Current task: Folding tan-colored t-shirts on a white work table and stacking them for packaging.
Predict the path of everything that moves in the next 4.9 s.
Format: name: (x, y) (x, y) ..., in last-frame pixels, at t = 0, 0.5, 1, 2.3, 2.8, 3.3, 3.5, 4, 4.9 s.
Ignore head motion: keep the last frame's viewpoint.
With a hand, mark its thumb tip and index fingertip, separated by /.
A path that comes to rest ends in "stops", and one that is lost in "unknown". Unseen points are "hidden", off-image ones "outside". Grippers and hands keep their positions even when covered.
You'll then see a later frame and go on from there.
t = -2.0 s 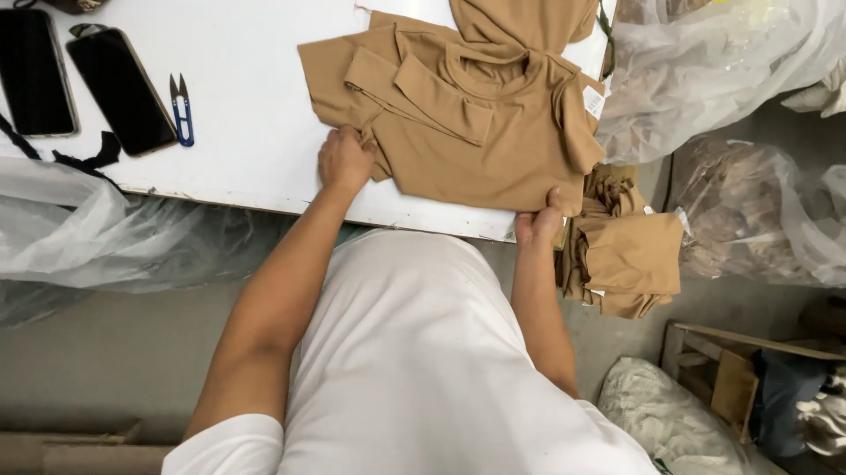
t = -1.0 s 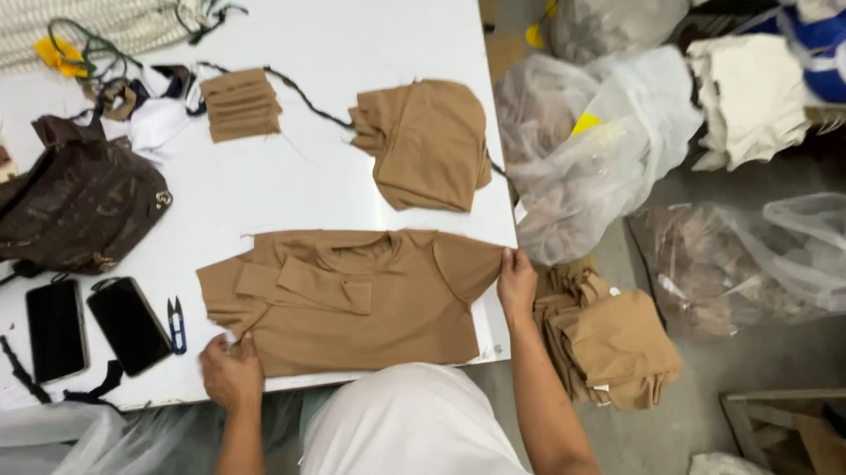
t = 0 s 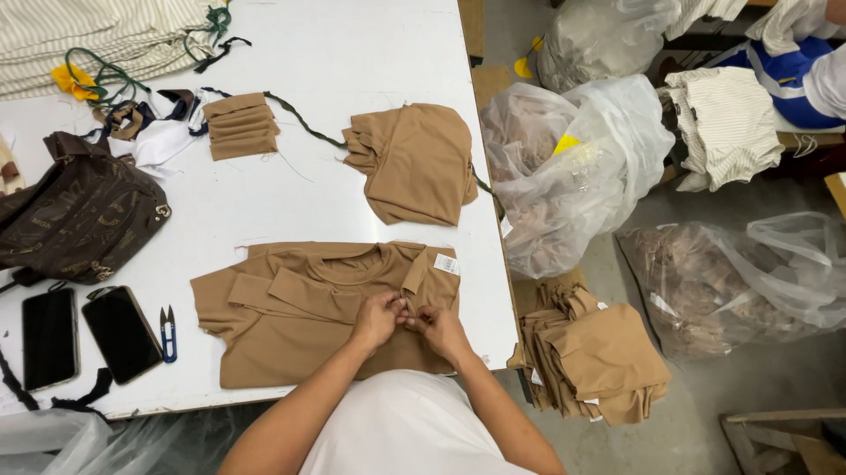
tan t-shirt: (336, 315) (334, 313) (335, 315) (339, 326) (334, 319) (335, 314) (336, 314) (354, 312) (358, 313)
left hand: (404, 298)/(407, 296) (377, 286)/(380, 283) (423, 295)/(412, 288) (411, 292)/(411, 289) (397, 291)/(405, 294) (387, 283)/(394, 284) (390, 284)/(398, 285) (350, 289)/(347, 284) (271, 326)/(257, 315)
right hand: (407, 319)/(413, 320) (447, 293)/(445, 295) (444, 297)/(441, 294) (450, 308)/(442, 305) (449, 294)/(432, 291) (434, 300)/(430, 291) (436, 300)/(436, 292) (483, 303)/(493, 300) (443, 306)/(446, 284)

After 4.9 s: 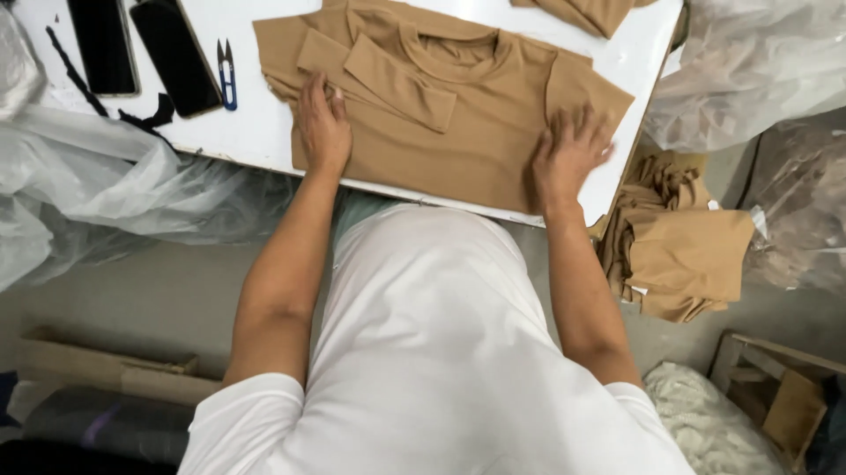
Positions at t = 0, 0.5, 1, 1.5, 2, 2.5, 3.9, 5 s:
tan t-shirt: (436, 112) (428, 103) (428, 103) (428, 103) (428, 103) (428, 103) (428, 93) (362, 103)
long tan fabric strip: (381, 79) (350, 56) (413, 101) (411, 93) (417, 97) (417, 99) (461, 112) hidden
short tan fabric band: hidden hidden hidden outside outside outside (427, 79) hidden
left hand: (337, 95)/(322, 75) (323, 66)/(307, 42) outside outside outside outside (377, 63)/(362, 32) (325, 63)/(278, 29)
right hand: (542, 136)/(557, 109) (381, 88)/(382, 41) (536, 177)/(566, 172) (511, 152)/(531, 147) (512, 153)/(531, 145) (511, 140)/(546, 147) (538, 133)/(550, 111) (384, 85)/(420, 63)

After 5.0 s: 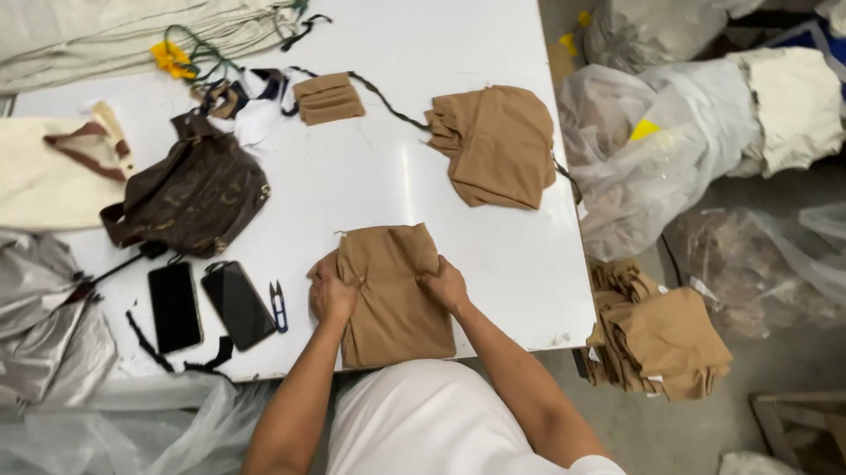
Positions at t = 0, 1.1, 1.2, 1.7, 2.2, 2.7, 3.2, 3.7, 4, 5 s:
tan t-shirt: (390, 296) (515, 308) (535, 309) (695, 328) (682, 331) (683, 343) stops
tan t-shirt: (497, 145) (497, 145) (497, 145) (497, 145) (497, 145) (501, 173) (505, 160) (425, 277) (407, 251) (398, 275)
left hand: (362, 276)/(320, 262) (509, 276)/(501, 261) (533, 276)/(525, 261) (703, 295)/(706, 251) (507, 253)/(500, 241) (450, 264)/(431, 253) (450, 270)/(431, 256) (443, 308)/(403, 288) (402, 296)/(388, 290) (376, 309)/(370, 310)
right hand: (413, 279)/(432, 256) (547, 313)/(559, 305) (566, 316)/(579, 308) (736, 355)/(756, 371) (657, 344)/(692, 340) (537, 194)/(537, 194) (523, 176)/(524, 169) (485, 287)/(462, 259) (491, 281)/(459, 249) (481, 251)/(467, 249)

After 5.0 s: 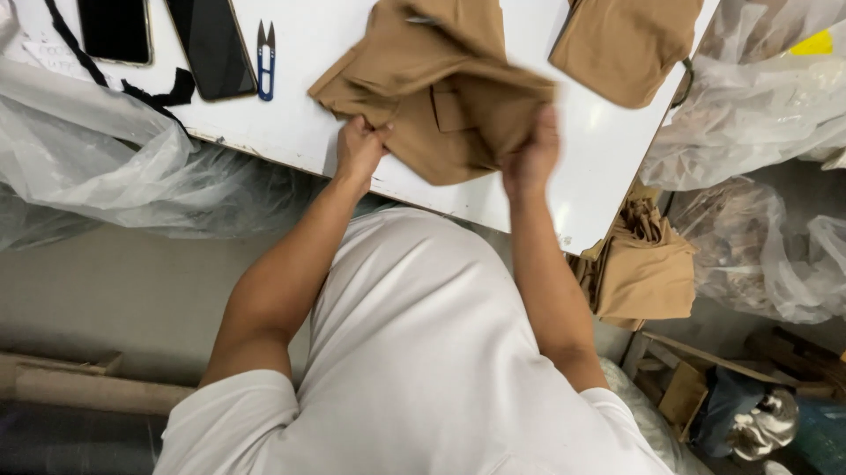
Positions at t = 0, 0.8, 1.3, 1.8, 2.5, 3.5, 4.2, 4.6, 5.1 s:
tan t-shirt: (436, 90) (439, 114) (455, 111) (456, 113) (450, 107) (453, 135) (452, 129) stops
long tan fabric strip: (453, 106) (453, 106) (453, 106) (453, 106) (427, 121) (425, 67) (503, 154) stops
left hand: (392, 121)/(383, 119) (316, 110)/(297, 88) (515, 71)/(502, 84) (486, 126)/(480, 85) (407, 99)/(390, 81) (444, 58)/(419, 19) (581, 139)/(557, 134) (545, 155)/(535, 141) (568, 130)/(546, 137)
right hand: (551, 106)/(533, 96) (562, 190)/(570, 180) (606, 134)/(609, 132) (528, 170)/(569, 152) (608, 163)/(615, 166) (587, 162)/(591, 167) (564, 157)/(571, 147) (548, 153)/(558, 143) (577, 143)/(567, 142)

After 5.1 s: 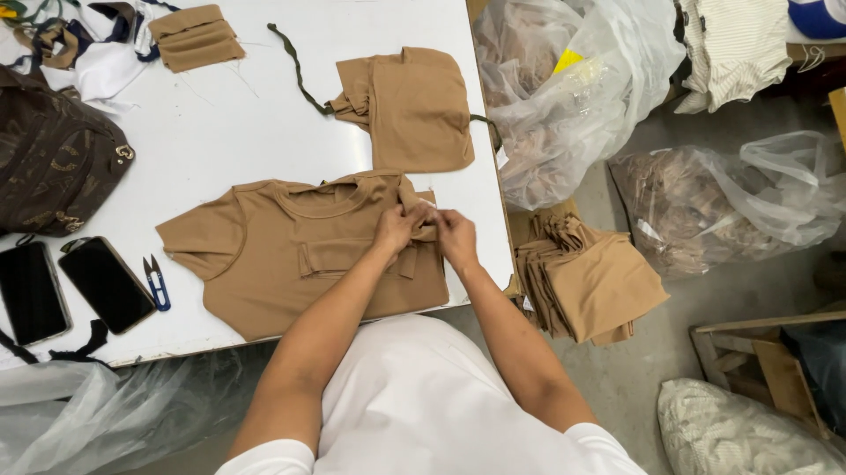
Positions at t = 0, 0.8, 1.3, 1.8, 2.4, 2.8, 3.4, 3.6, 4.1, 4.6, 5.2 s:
long tan fabric strip: (341, 259) (341, 259) (341, 259) (341, 259) (341, 259) (330, 258) (289, 240) (272, 233) (336, 217) (324, 237) (327, 233)
left hand: (424, 208)/(417, 220) (400, 201)/(402, 197) (393, 207)/(397, 218) (398, 207)/(397, 220) (309, 245)/(288, 223) (310, 269)/(302, 260) (280, 253)/(282, 248) (303, 246)/(302, 234) (279, 266)/(270, 261) (215, 153)/(211, 150) (254, 143)/(236, 120)
right hand: (435, 213)/(431, 216) (418, 229)/(423, 229) (442, 224)/(430, 215) (442, 230)/(440, 217) (427, 248)/(443, 218) (397, 255)/(401, 249) (368, 239)/(371, 224) (300, 267)/(312, 227) (437, 211)/(439, 191) (429, 232)/(436, 224) (425, 222)/(437, 218)

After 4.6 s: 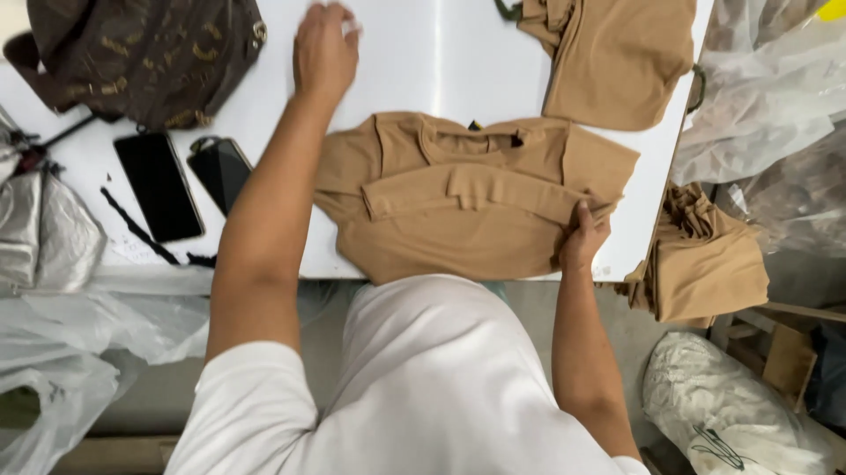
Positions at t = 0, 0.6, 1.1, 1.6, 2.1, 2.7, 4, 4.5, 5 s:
tan t-shirt: (465, 201) (465, 201) (465, 201) (465, 201) (465, 201) (458, 178) (418, 174) (431, 158) (432, 173)
long tan fabric strip: (476, 189) (479, 183) (485, 182) (489, 195) (503, 224) (467, 224) hidden hidden hidden
short tan fabric band: hidden (427, 6) (435, 50) (503, 182) (494, 215) (494, 215) hidden hidden hidden
left hand: (359, 45)/(355, 40) (404, 37)/outside (426, 64)/(409, 67) (487, 196)/(467, 195) (431, 227)/(427, 225) (459, 211)/(441, 181) (387, 232)/(350, 208) (392, 215)/(370, 208) (391, 238)/(367, 226)
right hand: (583, 202)/(589, 190) (585, 191)/(593, 184) (587, 188)/(595, 175) (596, 195)/(589, 187) (572, 190)/(572, 156) (581, 190)/(608, 178) (461, 219)/(488, 188) (479, 165)/(496, 154) (466, 186)/(503, 172)

